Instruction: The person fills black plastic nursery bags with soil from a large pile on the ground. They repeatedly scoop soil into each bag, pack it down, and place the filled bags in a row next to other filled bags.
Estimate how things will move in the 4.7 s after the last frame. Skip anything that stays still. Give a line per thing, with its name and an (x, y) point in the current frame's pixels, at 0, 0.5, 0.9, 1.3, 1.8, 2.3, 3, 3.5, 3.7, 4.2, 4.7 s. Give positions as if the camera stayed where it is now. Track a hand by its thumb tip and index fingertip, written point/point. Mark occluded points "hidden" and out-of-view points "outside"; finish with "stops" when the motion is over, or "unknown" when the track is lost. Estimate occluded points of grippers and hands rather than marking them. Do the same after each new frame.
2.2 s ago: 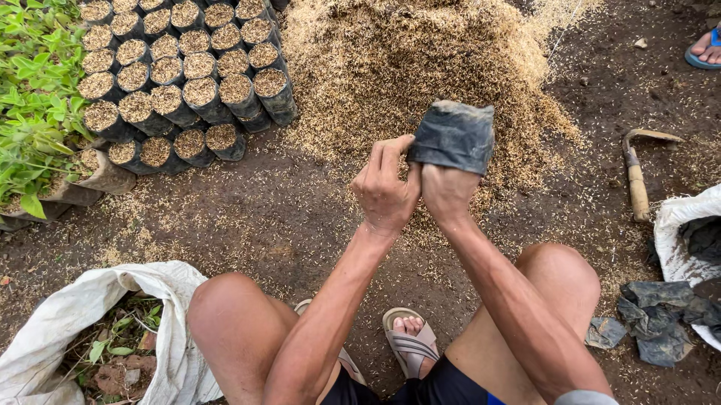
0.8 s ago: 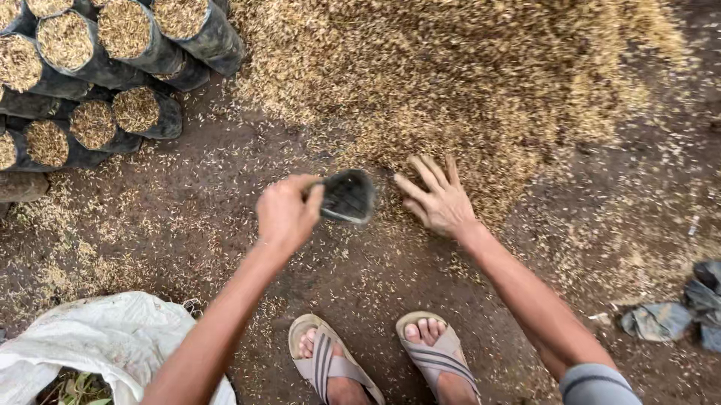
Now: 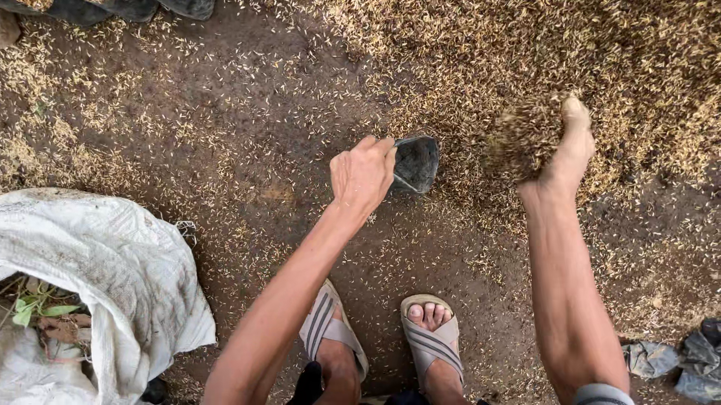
black plastic nursery bag: (413, 164) (416, 153) (409, 157) (409, 158) (412, 161) (403, 162) (372, 126) (394, 154) (401, 152) (407, 153) (412, 156)
left hand: (392, 150)/(389, 150) (389, 148)/(390, 141) (376, 168)/(375, 133) (390, 144)/(383, 144) (395, 136)/(388, 140) (381, 139)/(383, 138) (337, 114)/(338, 110) (368, 153)/(362, 140) (382, 128)/(376, 124) (383, 149)/(369, 148) (382, 154)/(369, 162)
right hand: (572, 104)/(557, 106) (486, 122)/(470, 110) (436, 154)/(440, 152) (442, 151)/(456, 119) (502, 112)/(490, 108) (413, 156)/(415, 141) (336, 239)/(321, 204) (466, 129)/(469, 132) (409, 161)/(426, 169) (433, 152)/(447, 160) (447, 152)/(454, 161)

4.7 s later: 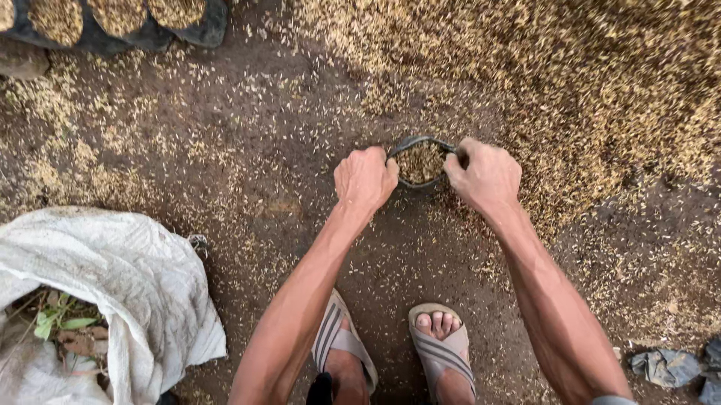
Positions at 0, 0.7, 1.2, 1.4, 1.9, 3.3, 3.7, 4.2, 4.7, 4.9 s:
left hand: (391, 160)/(378, 169) (386, 166)/(381, 174) (404, 153)/(391, 160) (401, 168)/(385, 169) (398, 153)/(404, 143) (400, 166)/(383, 140) (415, 160)/(395, 153) (412, 151)/(396, 156) (404, 160)/(391, 168) (406, 155)/(388, 146)
right hand: (455, 157)/(462, 166) (451, 164)/(457, 168) (449, 165)/(456, 163) (451, 154)/(458, 153) (447, 144)/(448, 144) (453, 149)/(459, 140) (477, 168)/(511, 139) (534, 129)/(535, 126) (528, 113)/(554, 89) (470, 156)/(487, 132)

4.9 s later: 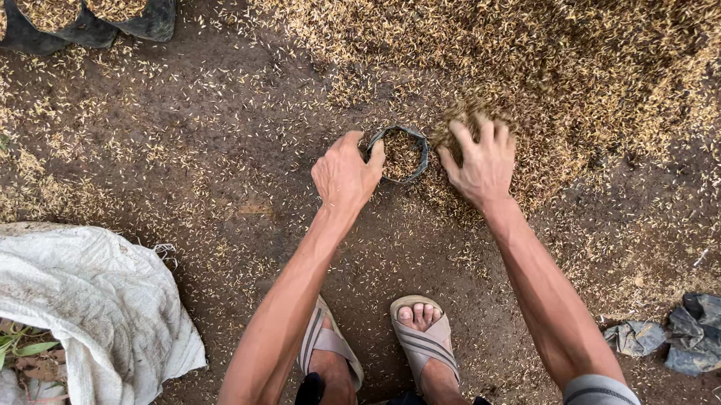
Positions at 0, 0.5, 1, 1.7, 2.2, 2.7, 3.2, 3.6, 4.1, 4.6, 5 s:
left hand: (377, 145)/(358, 137) (381, 134)/(379, 134) (373, 141)/(371, 139) (363, 155)/(363, 157) (369, 161)/(360, 153) (370, 153)/(369, 149) (365, 164)/(360, 141) (389, 162)/(393, 131) (384, 141)/(377, 127) (380, 151)/(367, 135) (386, 152)/(370, 142)
right hand: (442, 144)/(458, 118) (482, 106)/(468, 110) (399, 160)/(397, 144) (452, 151)/(460, 131) (451, 163)/(448, 147) (381, 187)/(379, 143) (391, 191)/(390, 147) (409, 167)/(412, 133) (419, 137)/(423, 123) (408, 149)/(422, 127) (400, 165)/(423, 129)

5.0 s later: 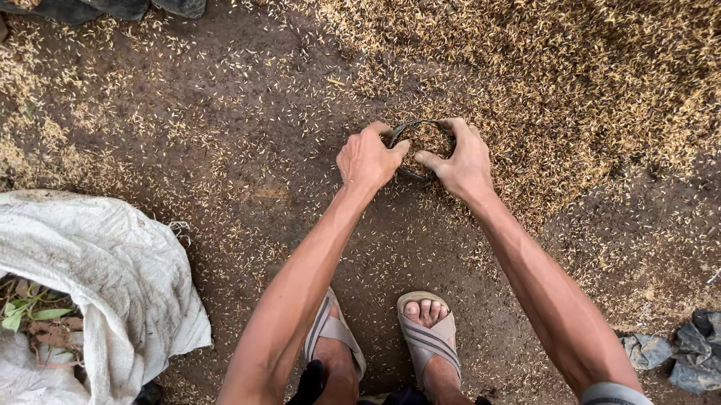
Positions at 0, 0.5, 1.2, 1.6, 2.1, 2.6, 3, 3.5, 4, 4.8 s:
left hand: (405, 144)/(389, 134) (413, 154)/(389, 132) (423, 138)/(391, 122) (415, 143)/(392, 123) (416, 142)/(393, 121) (413, 135)/(389, 125) (417, 156)/(387, 130) (400, 139)/(389, 126) (396, 133)/(388, 124) (389, 133)/(396, 133)
right hand: (418, 159)/(443, 124) (419, 165)/(443, 137) (429, 152)/(442, 142) (447, 141)/(447, 142) (438, 147)/(446, 135) (422, 142)/(431, 130) (464, 163)/(472, 133) (427, 161)/(423, 133) (452, 153)/(436, 140) (402, 184)/(413, 133)

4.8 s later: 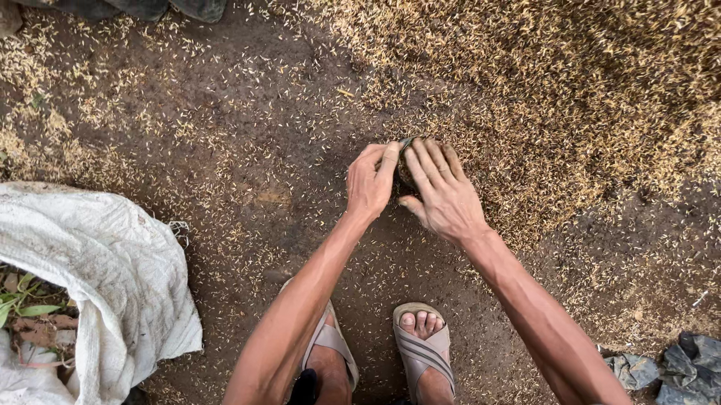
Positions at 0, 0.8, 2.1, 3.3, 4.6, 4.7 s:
black plastic nursery bag: (415, 166) (424, 165) (424, 162) (410, 166) (340, 78) (349, 86)
left hand: (393, 145)/(398, 145) (420, 163)/(401, 139) (412, 143)/(406, 138) (367, 139)/(401, 140) (284, 57)/(259, 36) (303, 48)/(262, 23)
right hand: (403, 195)/(416, 146) (439, 155)/(449, 143) (442, 161)/(449, 142) (446, 161)/(443, 150) (359, 68)/(366, 64) (379, 78)/(381, 78)

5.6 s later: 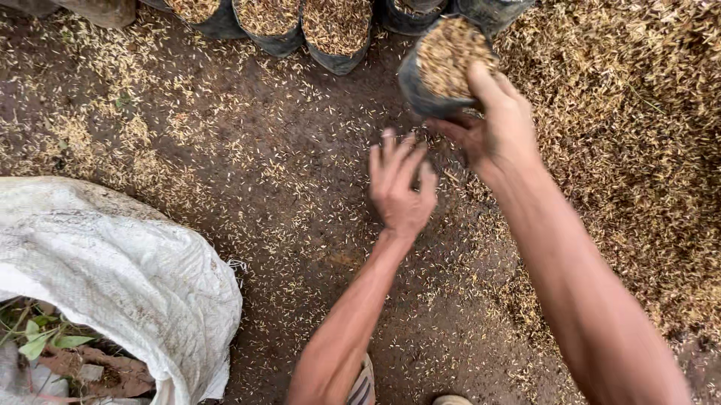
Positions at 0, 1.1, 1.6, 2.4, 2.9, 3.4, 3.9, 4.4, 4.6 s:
black plastic nursery bag: (446, 65) (398, 54) stops
left hand: (426, 161)/(425, 144) (388, 136)/(405, 106) (612, 260)/(591, 228) outside outside/(554, 347) (424, 316)/(433, 255) outside/(609, 378) outside outside
right hand: (476, 64)/(462, 64) (461, 125)/(467, 101) outside outside outside outside outside outside outside

